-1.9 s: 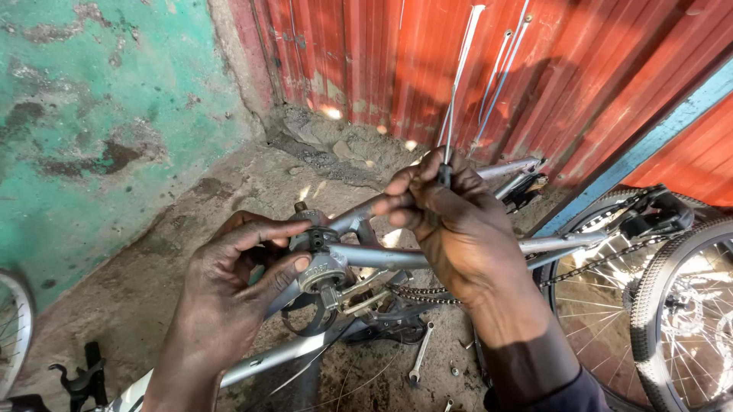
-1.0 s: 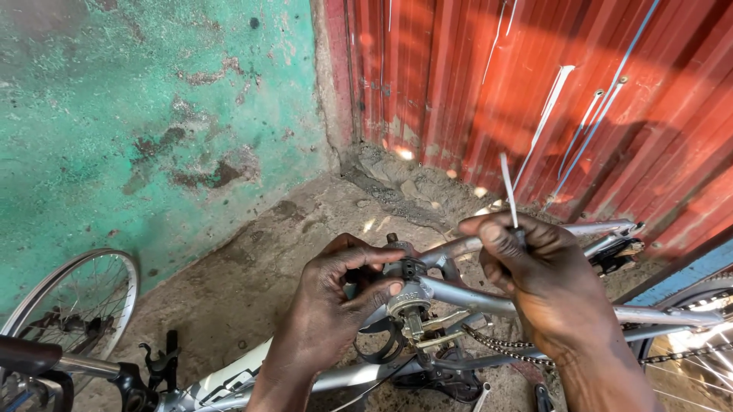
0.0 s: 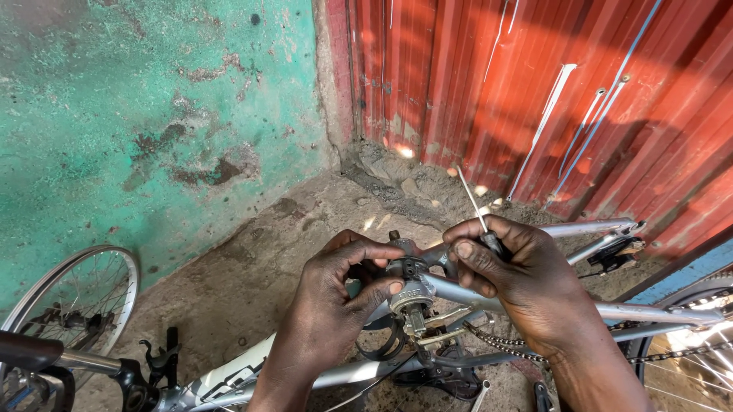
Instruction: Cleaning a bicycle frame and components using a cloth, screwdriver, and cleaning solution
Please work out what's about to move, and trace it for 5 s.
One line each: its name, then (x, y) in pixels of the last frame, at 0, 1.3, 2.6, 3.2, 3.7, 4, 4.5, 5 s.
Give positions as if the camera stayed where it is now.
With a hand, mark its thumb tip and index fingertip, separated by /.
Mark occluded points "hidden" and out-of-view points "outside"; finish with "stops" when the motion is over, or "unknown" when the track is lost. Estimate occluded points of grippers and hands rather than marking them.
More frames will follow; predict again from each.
black-handled screwdriver: (487, 233) (450, 259) (452, 259) (439, 271) (478, 243) (460, 255) (452, 264) (469, 247)
left hand: (402, 281)/(406, 254) (421, 280)/(390, 270) (394, 288)/(394, 255) (407, 296)/(406, 255) (403, 285)/(408, 250) (411, 286)/(413, 259) (410, 285)/(413, 252) (405, 282)/(415, 251)
right hand: (455, 245)/(445, 242) (422, 271)/(413, 270) (426, 269)/(416, 265) (418, 277)/(418, 280) (455, 257)/(454, 261) (434, 266)/(432, 266) (427, 277)/(416, 262) (446, 266)/(437, 256)

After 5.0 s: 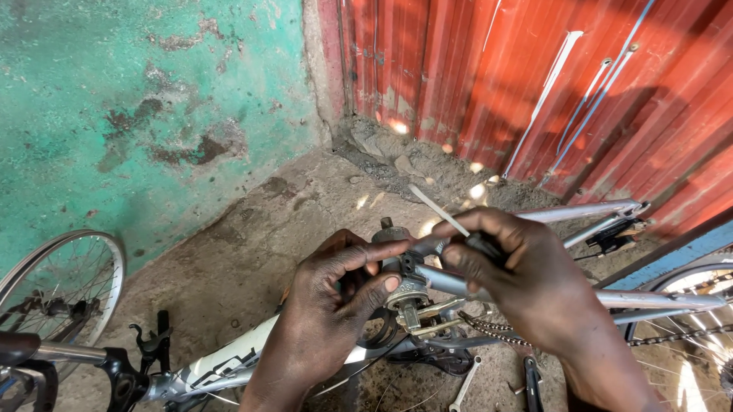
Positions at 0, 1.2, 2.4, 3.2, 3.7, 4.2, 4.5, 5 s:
black-handled screwdriver: (470, 236) (441, 255) (453, 240) (463, 224) (441, 240) (430, 248) stops
small black plastic cable guide: (405, 263) (401, 241) (400, 258) (399, 254) (395, 258) stops
left hand: (400, 277)/(410, 242) (404, 254)/(369, 220) (392, 275)/(398, 243) (394, 268)/(400, 237) (392, 270)/(397, 243) stops
right hand: (444, 256)/(434, 245) (405, 266)/(413, 266) (441, 253)/(431, 240) (440, 243)/(433, 224) (419, 255)/(411, 243) (407, 255)/(403, 253) stops

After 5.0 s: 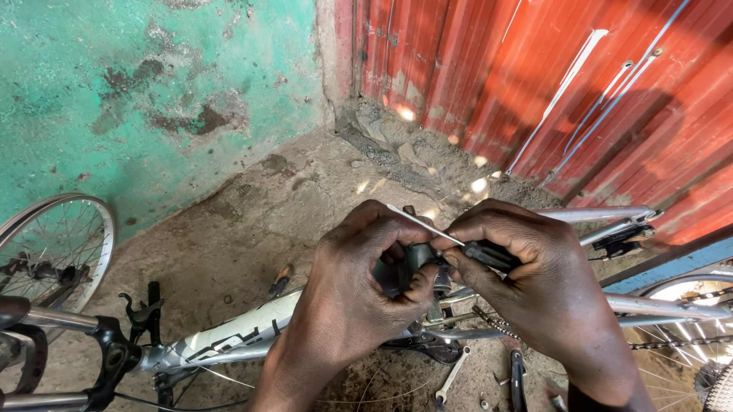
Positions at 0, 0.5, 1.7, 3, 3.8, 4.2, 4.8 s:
black-handled screwdriver: (465, 246) (465, 248) (462, 233) (516, 231) (468, 183) (466, 183) (479, 191)
small black plastic cable guide: (421, 255) (420, 256) (418, 246) (430, 256) (434, 260) (435, 264) (430, 264)
left hand: (424, 267)/(431, 241) (422, 268)/(429, 244) (421, 264)/(428, 226) (428, 264)/(438, 243) (425, 267)/(438, 244) (425, 266)/(436, 244) (425, 266)/(436, 251)
right hand: (442, 253)/(440, 249) (440, 262)/(436, 252) (437, 245)/(435, 241) (533, 219)/(515, 229) (472, 172)/(458, 163) (461, 174)/(457, 168) (476, 185)/(482, 184)

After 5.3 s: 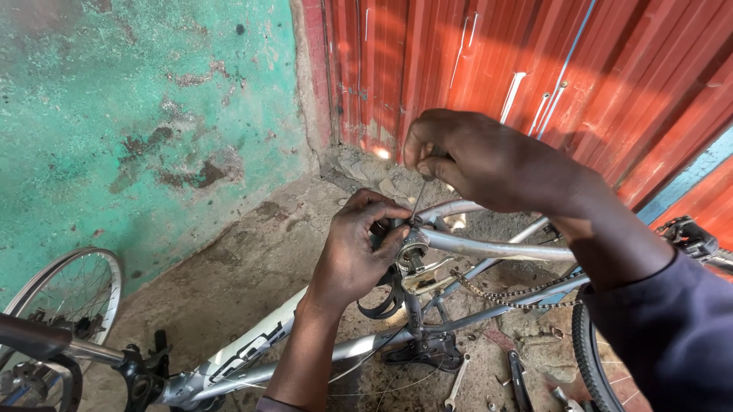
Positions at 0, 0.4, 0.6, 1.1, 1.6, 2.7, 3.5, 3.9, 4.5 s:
black-handled screwdriver: (427, 175) (427, 170) (436, 170) (435, 170) (435, 167) (435, 172) (431, 179) (424, 151) (415, 155)
left hand: (407, 227)/(412, 215) (424, 205)/(423, 197) (418, 203)/(431, 193) (430, 206)/(430, 194) (419, 205)/(428, 197) (399, 241)/(398, 218) (421, 211)/(426, 210) (420, 203)/(424, 203) (415, 207)/(422, 209)
right hand: (420, 164)/(416, 172) (408, 156)/(419, 153) (419, 156)/(424, 158) (415, 136)/(429, 150) (425, 166)/(418, 152) (419, 158)/(459, 148) (411, 172)/(418, 175) (459, 113)/(395, 136) (400, 106)/(370, 122)

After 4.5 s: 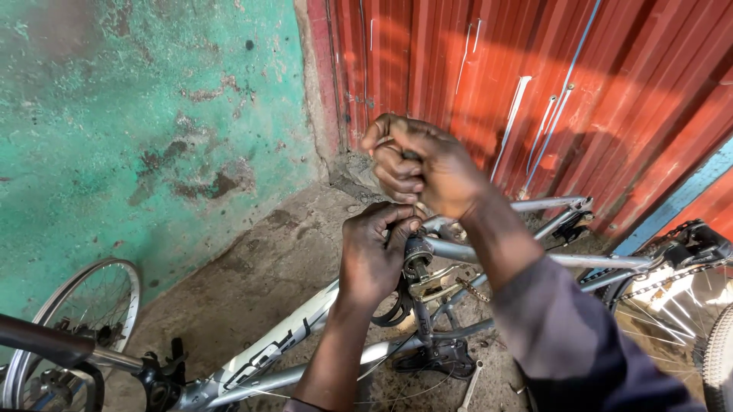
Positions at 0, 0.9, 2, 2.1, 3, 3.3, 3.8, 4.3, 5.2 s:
black-handled screwdriver: (413, 169) hidden hidden hidden (436, 165) (431, 172) (425, 183) (418, 193) hidden
left hand: (417, 219)/(424, 221) (412, 219)/(417, 224) (411, 222)/(418, 223) (413, 217)/(422, 216) (415, 216)/(425, 217) (408, 220)/(418, 231) (411, 216)/(419, 220) (400, 225)/(413, 214) (414, 229)/(414, 224)
right hand: (397, 123)/(369, 139) (411, 119)/(382, 126) (403, 104)/(411, 113) (386, 123)/(384, 135) (403, 122)/(398, 126) (381, 135)/(365, 145) (372, 126)/(369, 136) (426, 118)/(401, 127) (402, 127)/(389, 131)

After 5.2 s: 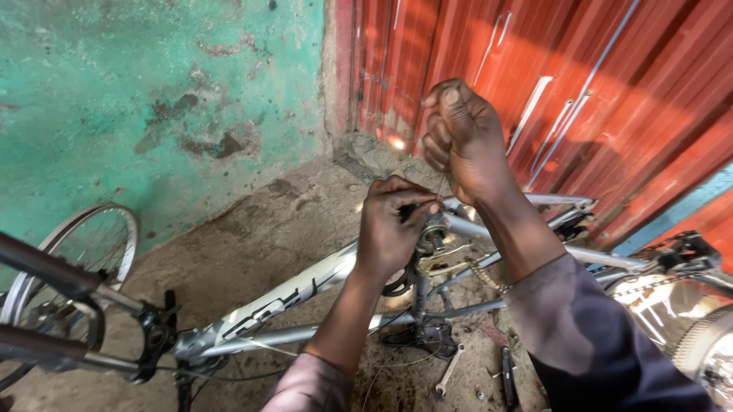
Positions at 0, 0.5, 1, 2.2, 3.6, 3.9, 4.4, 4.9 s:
black-handled screwdriver: hidden hidden (362, 369) (353, 294) hidden hidden (501, 212) hidden
thin silver gear cable: (366, 366) (366, 366) (366, 366) (274, 286) (347, 160) (386, 84) (426, 196) (412, 163)
left hand: (438, 203)/(439, 198) (435, 206)/(437, 196) (388, 238)/(389, 223) (225, 305)/(220, 304) (176, 203)/(175, 203) (201, 207)/(194, 194) (402, 200)/(396, 198) (366, 200)/(365, 208)
right hand: (447, 99)/(433, 102) (452, 95)/(447, 105) (355, 385)/(361, 392) (338, 292)/(336, 295) (562, 211)/(563, 202) (589, 184)/(588, 191) (462, 207)/(464, 200) (477, 197)/(472, 197)

